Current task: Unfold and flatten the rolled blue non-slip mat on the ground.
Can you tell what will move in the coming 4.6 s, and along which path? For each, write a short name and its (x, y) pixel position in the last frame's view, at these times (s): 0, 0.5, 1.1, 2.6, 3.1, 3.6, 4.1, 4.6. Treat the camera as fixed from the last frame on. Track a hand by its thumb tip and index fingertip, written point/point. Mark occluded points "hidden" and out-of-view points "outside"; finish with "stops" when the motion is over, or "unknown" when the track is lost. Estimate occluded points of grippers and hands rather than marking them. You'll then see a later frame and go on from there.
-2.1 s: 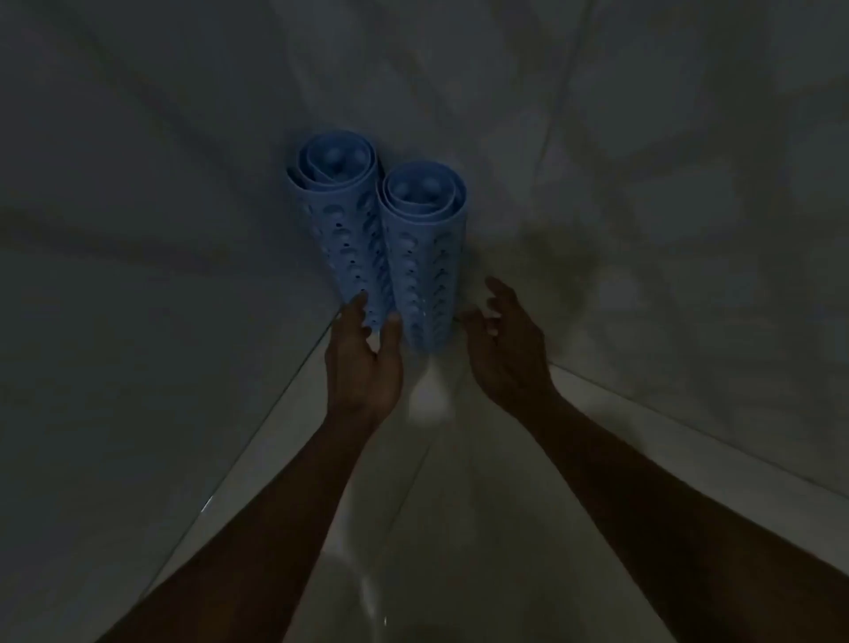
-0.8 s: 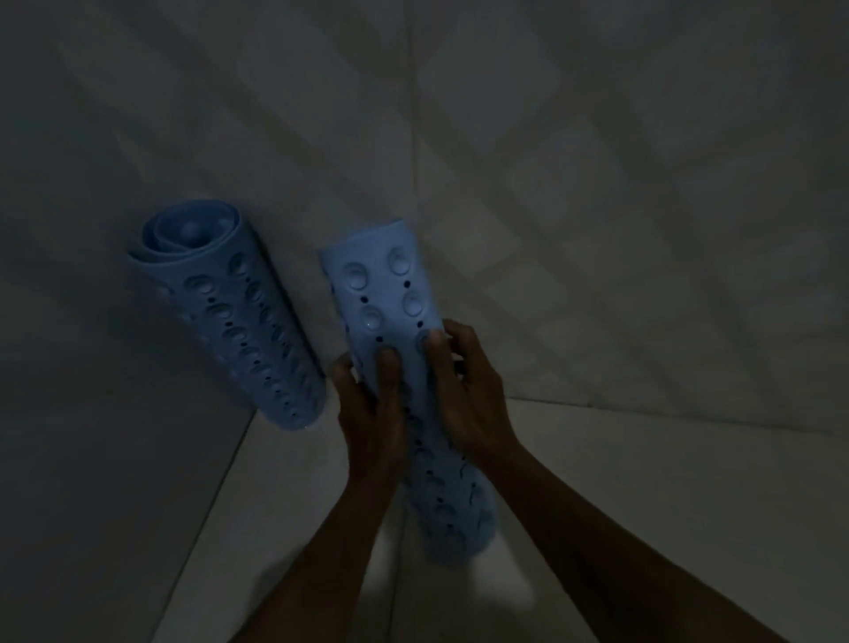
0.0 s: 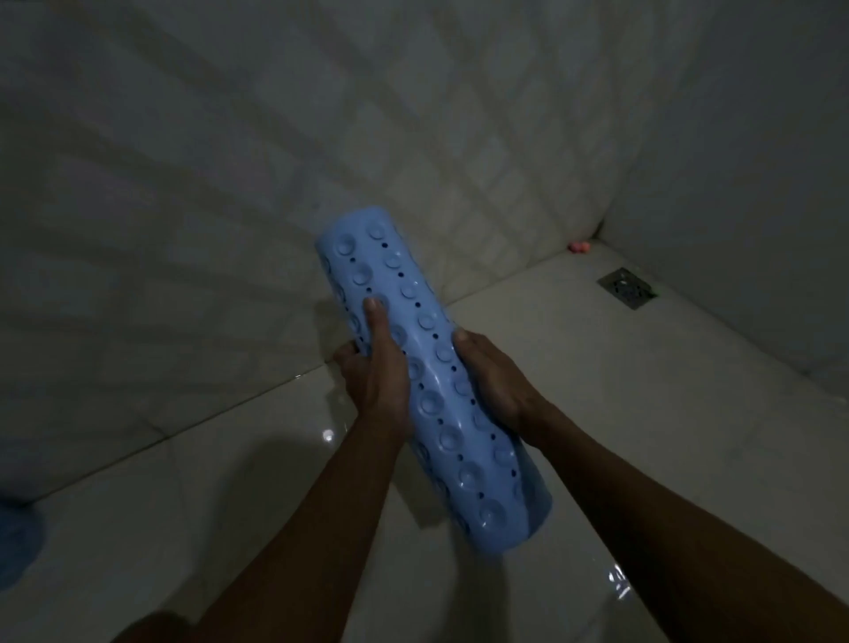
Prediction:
blue non-slip mat: (431, 378) (561, 354) (594, 324) (569, 371) (551, 382) (551, 388) (545, 397) (536, 399)
left hand: (374, 294)/(379, 325) (568, 295)/(524, 314) (603, 280)/(567, 305) (580, 352)/(553, 363) (566, 381)/(524, 382) (577, 394)/(542, 386) (549, 416)/(516, 406) (546, 411)/(504, 404)
right hand: (451, 324)/(438, 333) (597, 313)/(560, 321) (628, 284)/(597, 291) (577, 348)/(568, 341) (569, 375)/(557, 354) (565, 394)/(561, 367) (567, 405)/(560, 376) (554, 407)/(549, 377)

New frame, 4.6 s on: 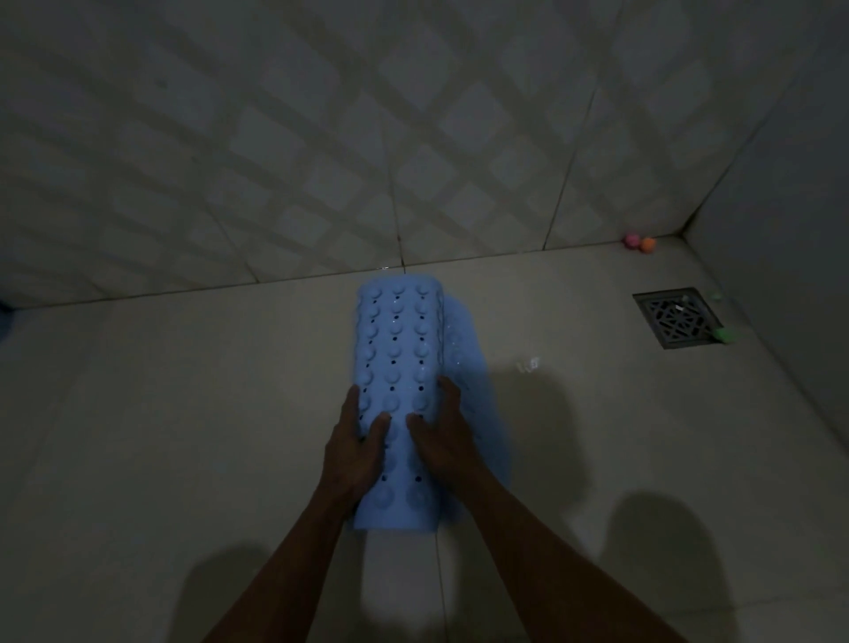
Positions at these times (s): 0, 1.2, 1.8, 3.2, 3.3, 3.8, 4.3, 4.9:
blue non-slip mat: (409, 398) (420, 381) (403, 390) (347, 402) (347, 408) (346, 414) (328, 409) (304, 403)
left hand: (387, 412)/(356, 385) (336, 404)/(330, 405) (303, 422)/(302, 423) (168, 447)/(175, 453) (169, 455)/(179, 459) (146, 457)/(164, 470) (133, 466)/(118, 462) (160, 399)/(145, 376)
right hand: (413, 414)/(441, 378) (352, 401)/(395, 362) (310, 421)/(356, 370) (171, 433)/(234, 402) (188, 433)/(226, 399) (174, 429)/(205, 397) (152, 403)/(159, 389) (208, 371)/(217, 347)

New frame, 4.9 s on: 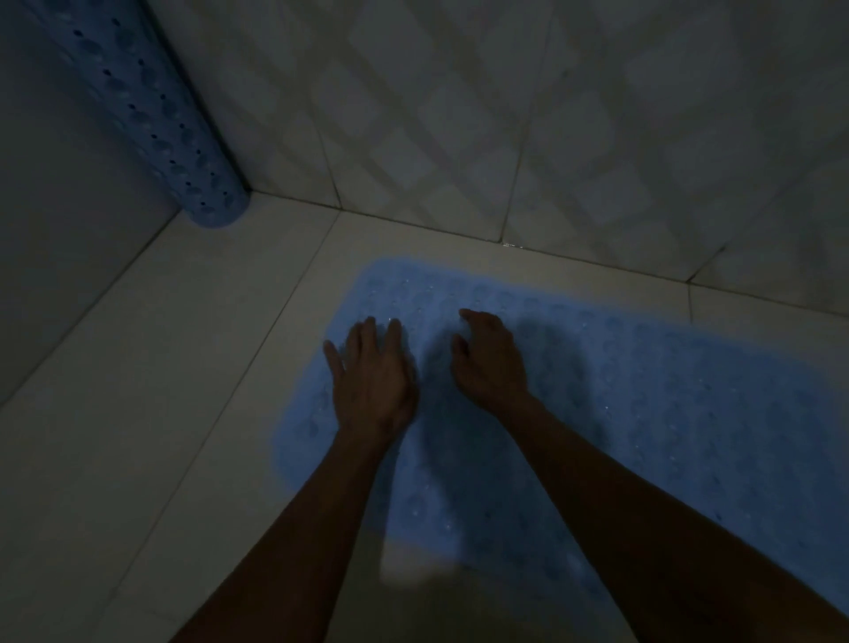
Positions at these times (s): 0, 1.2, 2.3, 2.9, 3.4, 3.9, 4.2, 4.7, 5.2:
left hand: (404, 353)/(390, 317) (433, 341)/(416, 302) (412, 437)/(393, 393) (412, 433)/(390, 388) (412, 431)/(393, 386) (615, 512)/(594, 448) (694, 513)/(677, 450) (694, 514)/(674, 452) (678, 393)/(653, 347)
right hand: (455, 337)/(464, 311) (452, 349)/(473, 310) (446, 462)/(466, 407) (447, 461)/(472, 405) (449, 458)/(474, 404) (681, 523)/(714, 474) (733, 523)/(769, 478) (729, 519)/(771, 477) (708, 400)/(730, 366)

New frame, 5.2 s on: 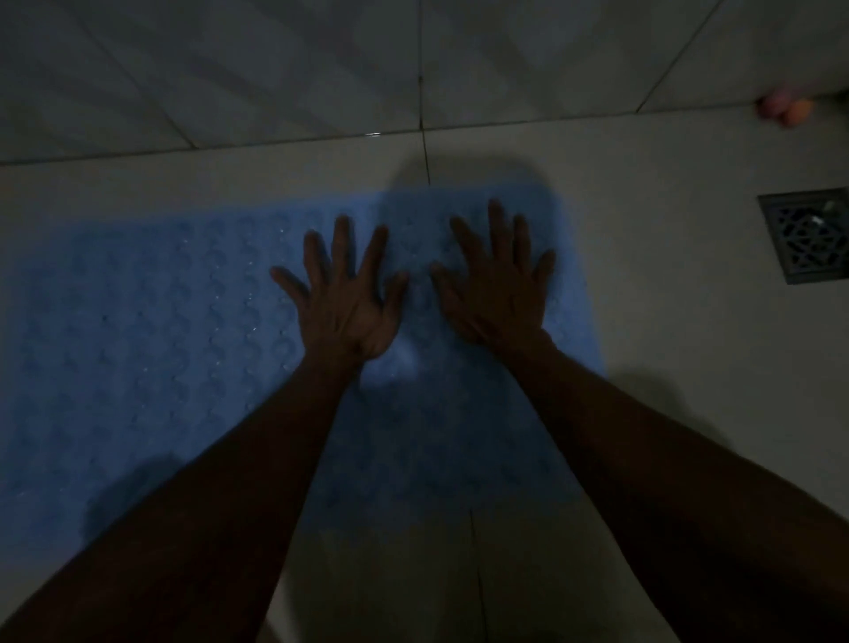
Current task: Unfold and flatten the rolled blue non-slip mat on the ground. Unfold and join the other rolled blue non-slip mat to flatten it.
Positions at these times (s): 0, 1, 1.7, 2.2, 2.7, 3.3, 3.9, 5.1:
left hand: (404, 272)/(377, 227) (388, 269)/(376, 226) (378, 285)/(364, 241) (110, 313)/(105, 273) outside outside outside unknown
right hand: (435, 268)/(458, 220) (424, 269)/(452, 218) (422, 267)/(450, 223) (223, 294)/(265, 246) outside outside outside unknown

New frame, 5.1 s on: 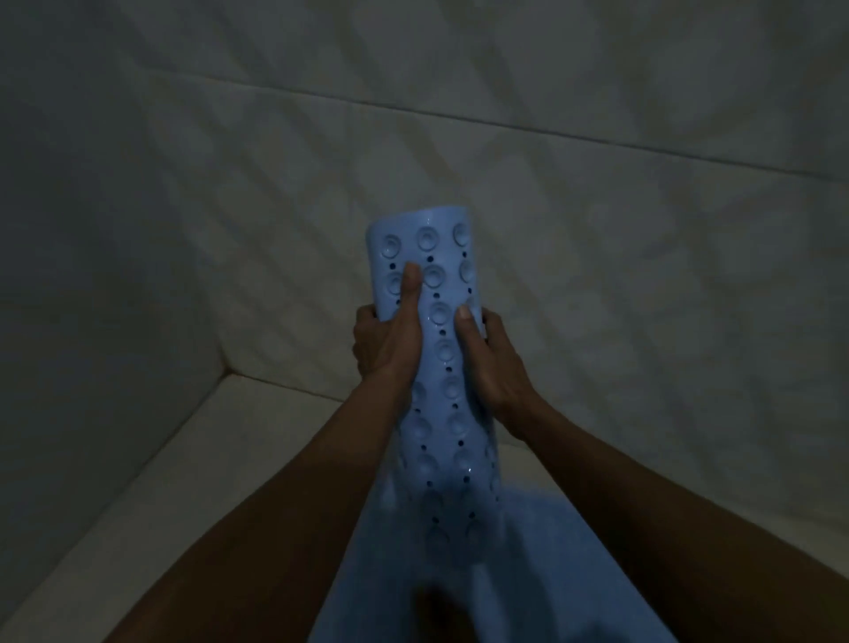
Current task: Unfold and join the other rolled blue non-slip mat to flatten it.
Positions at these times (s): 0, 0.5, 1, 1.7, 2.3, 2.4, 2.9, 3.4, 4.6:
blue non-slip mat: (438, 378) (596, 451) (716, 610) outside outside outside outside outside outside
left hand: (415, 260)/(405, 305) (645, 318)/(619, 371) outside/(751, 560) outside outside outside outside outside outside
right hand: (459, 298)/(453, 308) (667, 397)/(640, 404) outside outside outside outside outside outside outside

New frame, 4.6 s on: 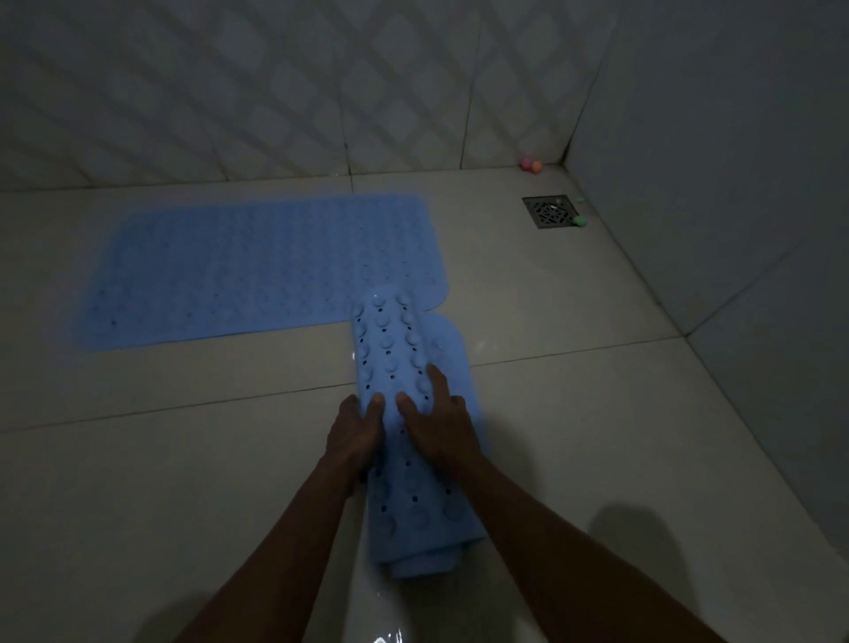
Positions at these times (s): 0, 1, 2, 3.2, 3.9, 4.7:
blue non-slip mat: (411, 427) (371, 436) (353, 435) (322, 432) (292, 446) (261, 440)
left hand: (382, 387)/(359, 393) (309, 412)/(304, 425) (242, 423)/(241, 429) (108, 464)/(107, 480) (65, 461)/(31, 446) (121, 396)/(97, 372)
right hand: (399, 395)/(429, 365) (315, 441)/(364, 389) (281, 420)/(316, 397) (110, 430)/(155, 405) (84, 406)/(102, 390) (148, 401)/(159, 359)

